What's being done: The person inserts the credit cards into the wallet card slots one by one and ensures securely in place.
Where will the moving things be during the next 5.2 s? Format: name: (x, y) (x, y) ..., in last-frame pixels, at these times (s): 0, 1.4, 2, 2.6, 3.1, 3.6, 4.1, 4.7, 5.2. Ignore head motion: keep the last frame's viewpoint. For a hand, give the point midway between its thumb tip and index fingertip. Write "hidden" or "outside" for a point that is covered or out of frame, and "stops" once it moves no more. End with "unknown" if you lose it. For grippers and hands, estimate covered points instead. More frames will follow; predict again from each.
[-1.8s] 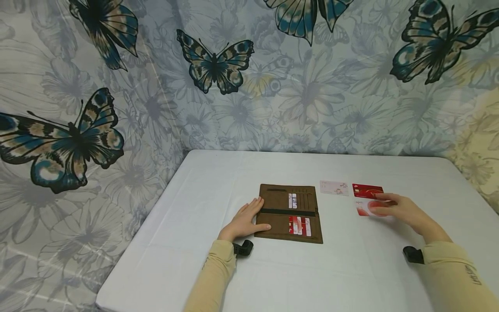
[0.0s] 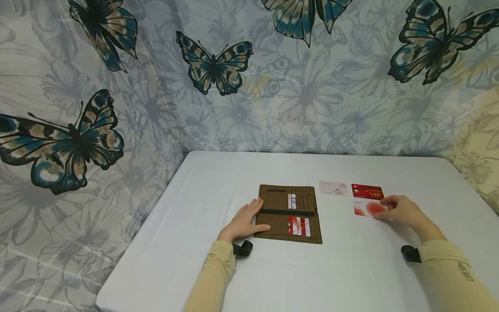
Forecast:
white card with red circle: (370, 209) (360, 207) (334, 201) (313, 197) (311, 198) (309, 199) stops
right hand: (386, 211) (378, 202) (352, 197) (330, 192) (328, 194) (328, 194) (326, 198) stops

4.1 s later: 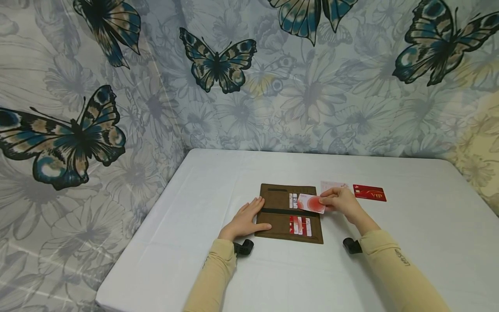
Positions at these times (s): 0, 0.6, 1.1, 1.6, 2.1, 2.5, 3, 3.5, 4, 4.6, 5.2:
right hand: (328, 199) (326, 196) (325, 197) (325, 196) (325, 198) (324, 197) (321, 196) (318, 193) (311, 194) (315, 196) (317, 205)

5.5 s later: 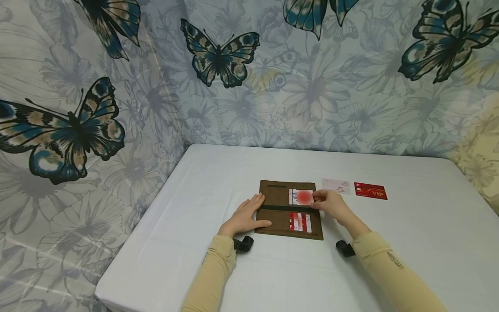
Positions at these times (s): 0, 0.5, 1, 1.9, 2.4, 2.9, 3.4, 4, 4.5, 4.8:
right hand: (319, 201) (317, 199) (314, 202) (312, 204) (314, 205) (312, 205) (310, 205) stops

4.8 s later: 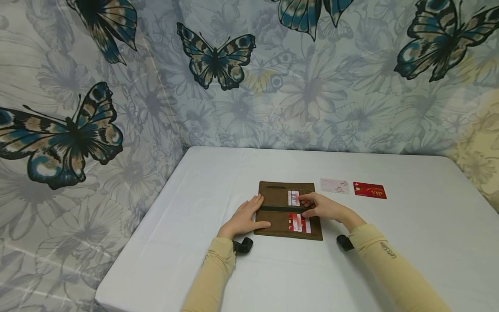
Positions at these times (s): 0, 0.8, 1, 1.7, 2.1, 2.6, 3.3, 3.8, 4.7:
right hand: (306, 206) (324, 194) (335, 187) (349, 182) (351, 184) (351, 186) (351, 191) (352, 188) (352, 184)

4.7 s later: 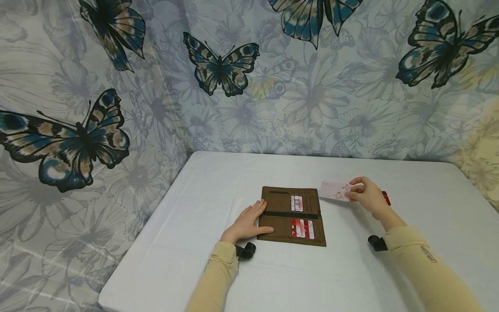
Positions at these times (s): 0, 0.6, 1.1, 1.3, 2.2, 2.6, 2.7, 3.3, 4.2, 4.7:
pale pink floral card: (335, 192) (320, 197) (317, 199) (317, 200) (317, 204) (317, 205) (316, 204) (313, 204) stops
right hand: (355, 189) (340, 194) (338, 197) (337, 199) (336, 201) (334, 202) (334, 201) (328, 201) (330, 209) (329, 208)

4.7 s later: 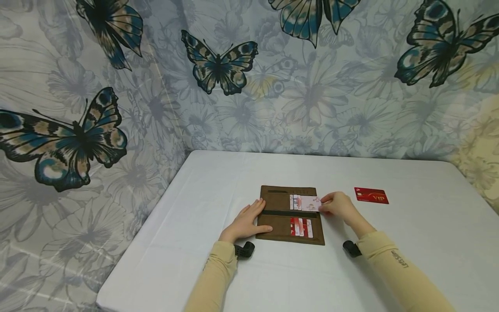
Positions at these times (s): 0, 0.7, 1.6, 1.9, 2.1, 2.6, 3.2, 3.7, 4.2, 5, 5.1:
right hand: (327, 207) (322, 204) (318, 204) (317, 205) (315, 206) (314, 207) (313, 208) stops

